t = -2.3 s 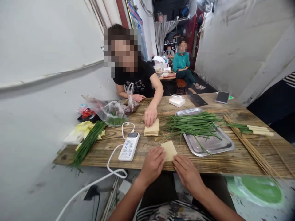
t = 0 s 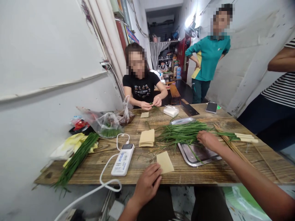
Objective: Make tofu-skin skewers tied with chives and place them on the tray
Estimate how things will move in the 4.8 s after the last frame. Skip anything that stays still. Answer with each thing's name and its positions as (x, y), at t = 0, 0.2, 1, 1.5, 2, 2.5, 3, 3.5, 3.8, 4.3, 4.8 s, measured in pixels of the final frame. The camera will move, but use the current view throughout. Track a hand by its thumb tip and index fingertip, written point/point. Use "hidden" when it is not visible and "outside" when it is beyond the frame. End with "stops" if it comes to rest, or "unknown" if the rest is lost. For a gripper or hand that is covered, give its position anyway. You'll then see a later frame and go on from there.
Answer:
left hand: (159, 177)/(164, 170) (159, 177)/(164, 171) (162, 175)/(166, 166) (193, 161)/(195, 154) (195, 153)/(192, 149) (192, 141)/(195, 141) (188, 137)/(190, 142) (186, 138)/(187, 143) (194, 143)/(196, 145) (192, 143)/(193, 144) (193, 143)/(194, 146)
right hand: (199, 138)/(200, 142) (200, 136)/(201, 140) (204, 135)/(203, 138) (204, 133)/(202, 135) (207, 132)/(207, 133) (203, 140)/(198, 141) (206, 139)/(203, 133) (214, 131)/(211, 131) (206, 133)/(203, 137) (200, 145)/(204, 151) (203, 141)/(199, 138)

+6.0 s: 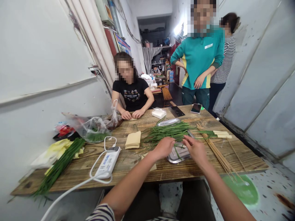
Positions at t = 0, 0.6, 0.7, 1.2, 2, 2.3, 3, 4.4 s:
small bunch of chive strands: (179, 141) (176, 143) (176, 142) (173, 142) (169, 140) (162, 146) (146, 162) (150, 166)
left hand: (174, 142)/(175, 147) (173, 144)/(176, 148) (172, 145)/(175, 147) (171, 143)/(173, 143) (167, 139)/(169, 146) (161, 145)/(161, 152) (143, 164)/(147, 163) (148, 167)/(152, 166)
right hand: (184, 139)/(182, 136) (178, 142)/(180, 146) (179, 142)/(181, 147) (174, 142)/(175, 145) (170, 137)/(170, 138) (165, 149)/(161, 144) (147, 163)/(146, 164) (152, 167)/(152, 172)

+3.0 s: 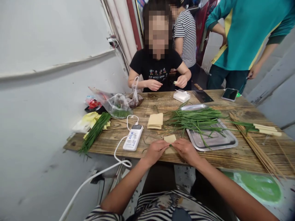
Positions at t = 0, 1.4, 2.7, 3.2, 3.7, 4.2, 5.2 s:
small bunch of chive strands: (171, 145) (177, 150) (176, 145) (177, 145) (172, 144) (172, 148) (173, 150)
left hand: (169, 147)/(172, 146) (175, 151)/(179, 151) (175, 142)/(176, 146) (175, 148)/(182, 143) (173, 143)/(174, 143) (171, 149)/(173, 150) (173, 155)/(172, 153)
right hand: (173, 146)/(171, 147) (179, 152)/(179, 156) (175, 147)/(176, 154) (175, 145)/(177, 151) (175, 147)/(170, 143) (176, 150)/(172, 149) (175, 151)/(177, 154)

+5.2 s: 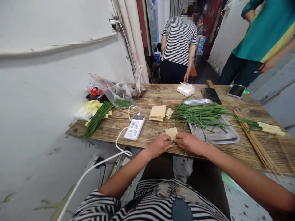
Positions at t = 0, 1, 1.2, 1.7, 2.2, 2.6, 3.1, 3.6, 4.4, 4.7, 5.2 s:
left hand: (174, 147)/(173, 145) (174, 144)/(175, 145) (174, 144)/(176, 144) (176, 144)/(177, 145) (175, 144)/(174, 144) (175, 143)/(175, 144) (175, 145)/(175, 143) (174, 141)/(174, 145) (174, 140)/(175, 142) (175, 142)/(174, 142) (174, 140)/(172, 143)
right hand: (176, 143)/(178, 146) (184, 142)/(180, 145) (185, 140)/(177, 140) (179, 145)/(177, 144) (178, 143)/(180, 146) (178, 144)/(180, 146) (177, 141)/(180, 146) (178, 141)/(179, 145) (176, 139)/(176, 142) (177, 139)/(176, 142) (178, 142)/(177, 143)

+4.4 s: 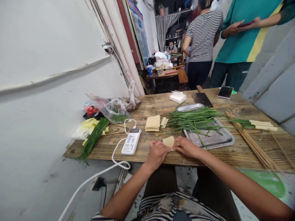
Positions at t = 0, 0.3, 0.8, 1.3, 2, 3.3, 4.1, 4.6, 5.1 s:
right hand: (173, 148)/(173, 151) (174, 147)/(173, 151) (174, 151)/(174, 152) (173, 149)/(175, 152) (172, 149)/(172, 150) (171, 146)/(175, 150) (173, 147)/(174, 148) (172, 145)/(174, 146) (171, 143)/(174, 145)

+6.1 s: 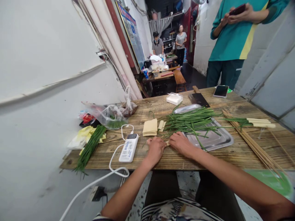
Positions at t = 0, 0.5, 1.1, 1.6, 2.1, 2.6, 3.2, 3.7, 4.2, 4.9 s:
skewer with tofu-skin chive rolls: (260, 123) (260, 123) (260, 123) (260, 123) (260, 123) outside (174, 159) (169, 155) stops
left hand: (166, 144)/(167, 148) (166, 144)/(168, 144) (166, 142)/(167, 144) (166, 142)/(167, 143) (166, 142)/(167, 143) (165, 142)/(167, 144) (166, 141)/(167, 142) (166, 140)/(167, 142) stops
right hand: (169, 144)/(171, 146) (169, 142)/(170, 144) (170, 139)/(169, 139) (288, 150)/(282, 148) (283, 141)/(283, 144) outside (192, 186)/(190, 184) (181, 175)/(184, 179) (180, 174)/(183, 178) (179, 173)/(182, 176)

